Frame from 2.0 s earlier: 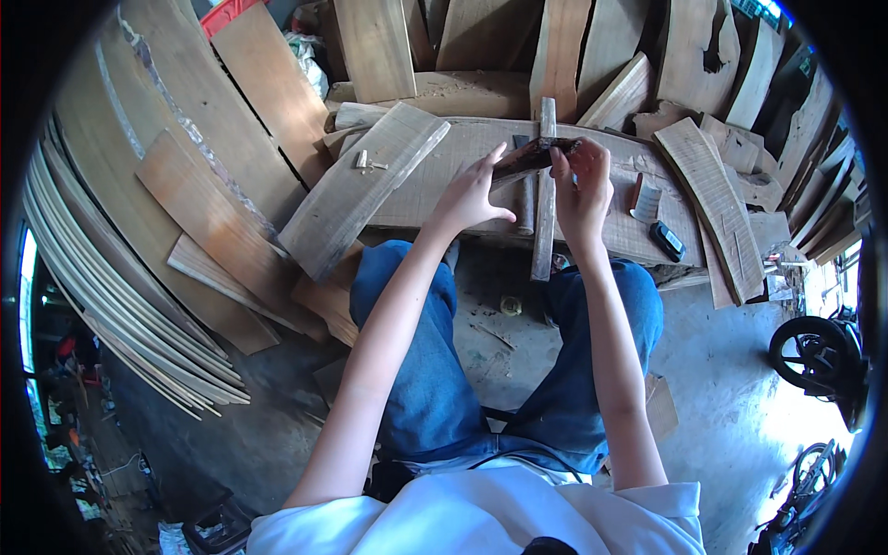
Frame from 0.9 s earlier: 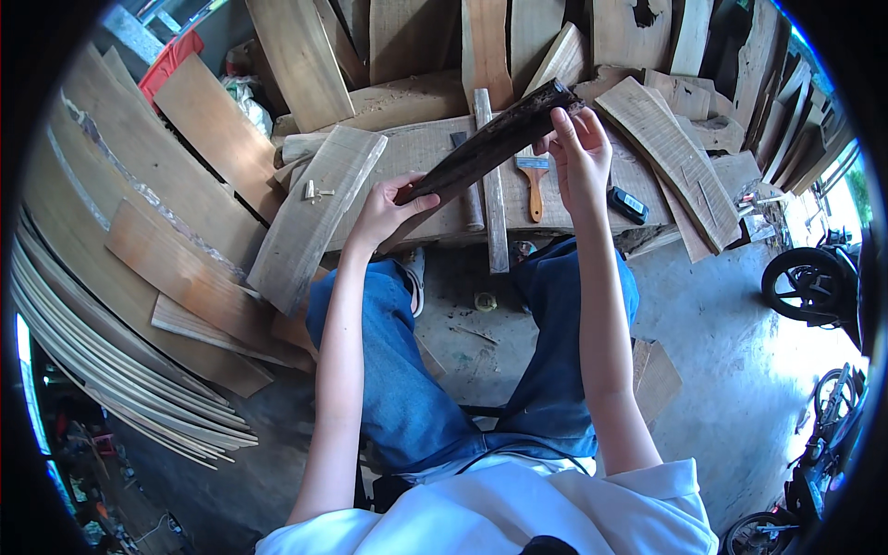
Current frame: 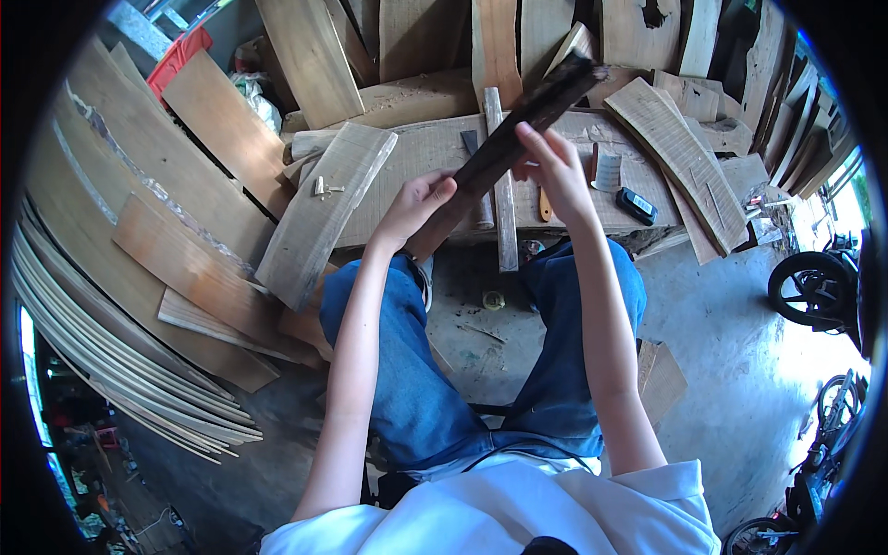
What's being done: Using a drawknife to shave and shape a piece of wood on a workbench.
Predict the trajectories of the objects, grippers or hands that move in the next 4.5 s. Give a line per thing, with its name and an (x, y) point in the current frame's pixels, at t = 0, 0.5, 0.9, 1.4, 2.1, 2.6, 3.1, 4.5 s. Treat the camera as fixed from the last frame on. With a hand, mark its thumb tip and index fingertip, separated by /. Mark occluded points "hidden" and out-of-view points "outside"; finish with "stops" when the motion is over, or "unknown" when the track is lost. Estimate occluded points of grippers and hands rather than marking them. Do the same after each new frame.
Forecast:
dark bark-edged wood strip: (499, 153) (530, 152) (530, 156) (511, 146) (447, 144) (450, 159) (488, 130) (479, 133)
left hand: (457, 184)/(464, 177) (464, 235)/(470, 232) (433, 188)/(475, 216) (331, 152)/(411, 134) (375, 143)/(390, 139) (322, 163)/(367, 143) (346, 146)/(404, 130) (464, 189)/(437, 176)
right hand: (525, 129)/(514, 143) (573, 118)/(557, 121) (586, 115)/(572, 120) (594, 114)/(578, 114) (504, 145)/(481, 146) (469, 165)/(457, 161) (551, 130)/(531, 134) (516, 145)/(504, 142)

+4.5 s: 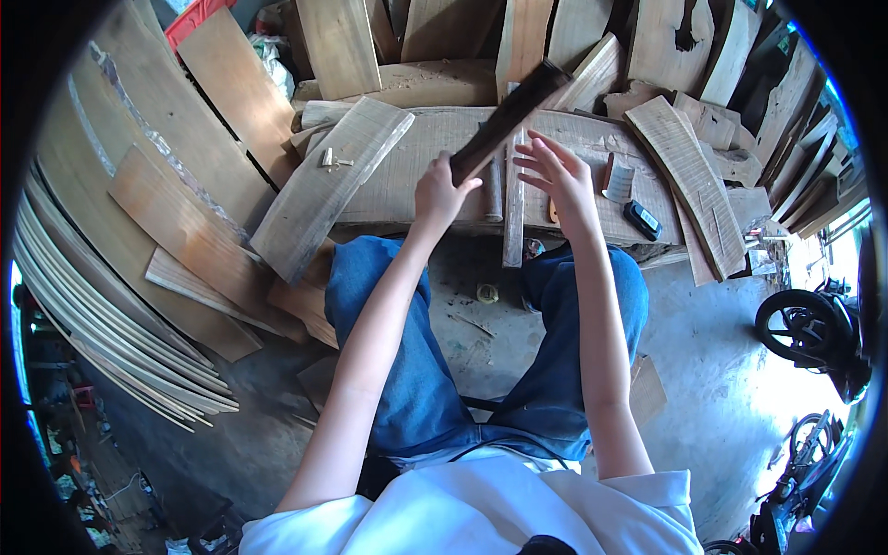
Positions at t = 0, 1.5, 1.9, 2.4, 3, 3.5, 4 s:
dark bark-edged wood strip: (501, 125) (449, 175) (453, 174) (465, 170) stops
wooden-handled chisel: (495, 180) (495, 180) (492, 169) (498, 177) (483, 171) (462, 168) (453, 167)
left hand: (478, 179)/(452, 162) (444, 198)/(423, 182) (448, 231)/(443, 225) (465, 229)/(479, 201) (432, 212)/(438, 203) stops
right hand: (542, 143)/(528, 138) (495, 195)/(500, 181) (484, 217)/(485, 181) (509, 145)/(533, 162) (496, 123)/(506, 139) (469, 133)/(476, 142) (457, 136)/(465, 143)

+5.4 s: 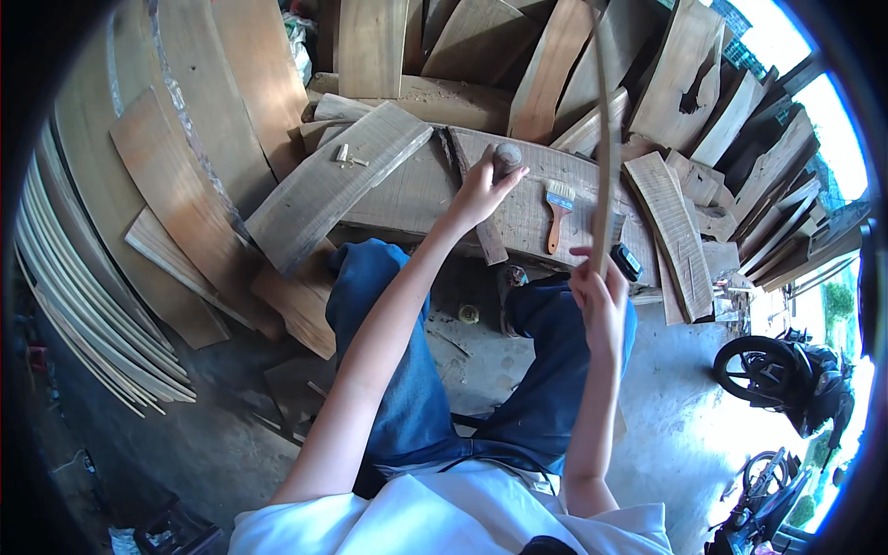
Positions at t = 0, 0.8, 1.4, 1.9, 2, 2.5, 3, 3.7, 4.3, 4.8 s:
wooden-handled chisel: (499, 166) (498, 168) (478, 165) (468, 179) (457, 177) (473, 182) (504, 180) (512, 171) (499, 166) (503, 167)
long pale wooden stick: (608, 160) (560, 194) (521, 205) stops
rough-edged brown plank: hidden hidden hidden (572, 422) (569, 415) (569, 417) (618, 423) (686, 235) (554, 205) (600, 211)
left hand: (525, 172)/(510, 164) (519, 171)/(504, 164) (500, 161)/(491, 165) (483, 159)/(479, 159) (471, 153)/(467, 150) (486, 163)/(480, 164) (524, 189)/(512, 177) (531, 179)/(518, 163) (519, 176)/(505, 162) (522, 177)/(509, 163)
right hand: (584, 273)/(575, 255) (549, 268)/(560, 261) (626, 326)/(635, 308) (548, 443)/(572, 460) (538, 439)/(563, 457) (542, 453)/(572, 453) (634, 426)/(617, 441) (671, 345)/(654, 318) (587, 320)/(553, 301) (608, 311)/(579, 295)

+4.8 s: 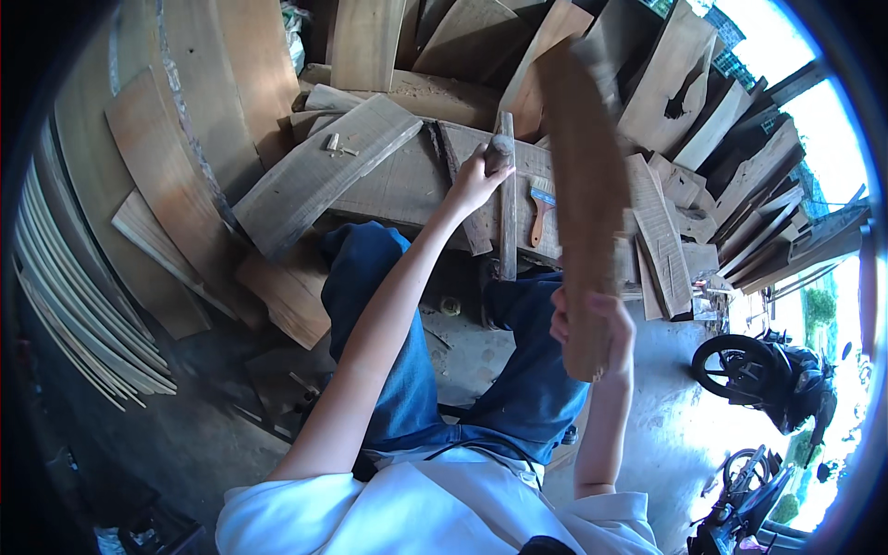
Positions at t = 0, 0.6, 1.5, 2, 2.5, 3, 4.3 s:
dark bark-edged wood strip: (452, 175) (452, 175) (452, 175) (452, 175) (452, 175) (452, 175) (471, 183)
wooden-handled chisel: (494, 160) (488, 162) (490, 163) (488, 164) (483, 157) (481, 161) (504, 206)
rough-edged brown plank: (590, 201) (548, 219) (621, 191) (578, 200) (654, 347) (580, 416) (596, 413)
left hand: (512, 169)/(499, 156) (507, 177)/(495, 160) (506, 180)/(493, 165) (504, 181)/(495, 166) (516, 166)/(494, 167) (514, 173)/(487, 146) (490, 248)/(464, 256)
right hand: (597, 294)/(568, 280) (568, 291)/(549, 297) (628, 290)/(589, 269) (591, 280)/(567, 289) (623, 396)/(638, 391) (556, 429)/(558, 434) (512, 213)/(514, 203)

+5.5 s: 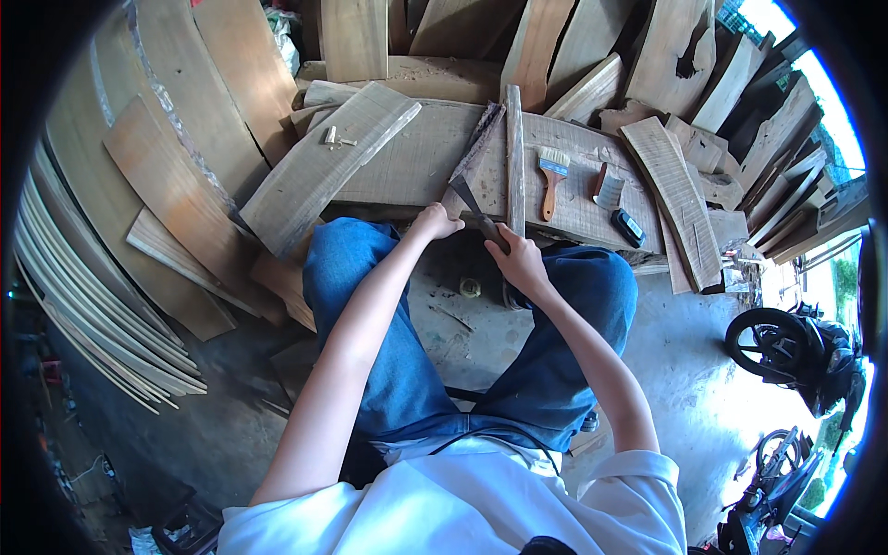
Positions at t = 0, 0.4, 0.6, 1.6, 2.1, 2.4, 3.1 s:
right hand: (489, 243)/(498, 227) (491, 239)/(499, 225) (490, 240)/(497, 229) (493, 237)/(495, 224) (496, 236)/(494, 226) (497, 235)/(493, 229) (512, 226)/(506, 238)

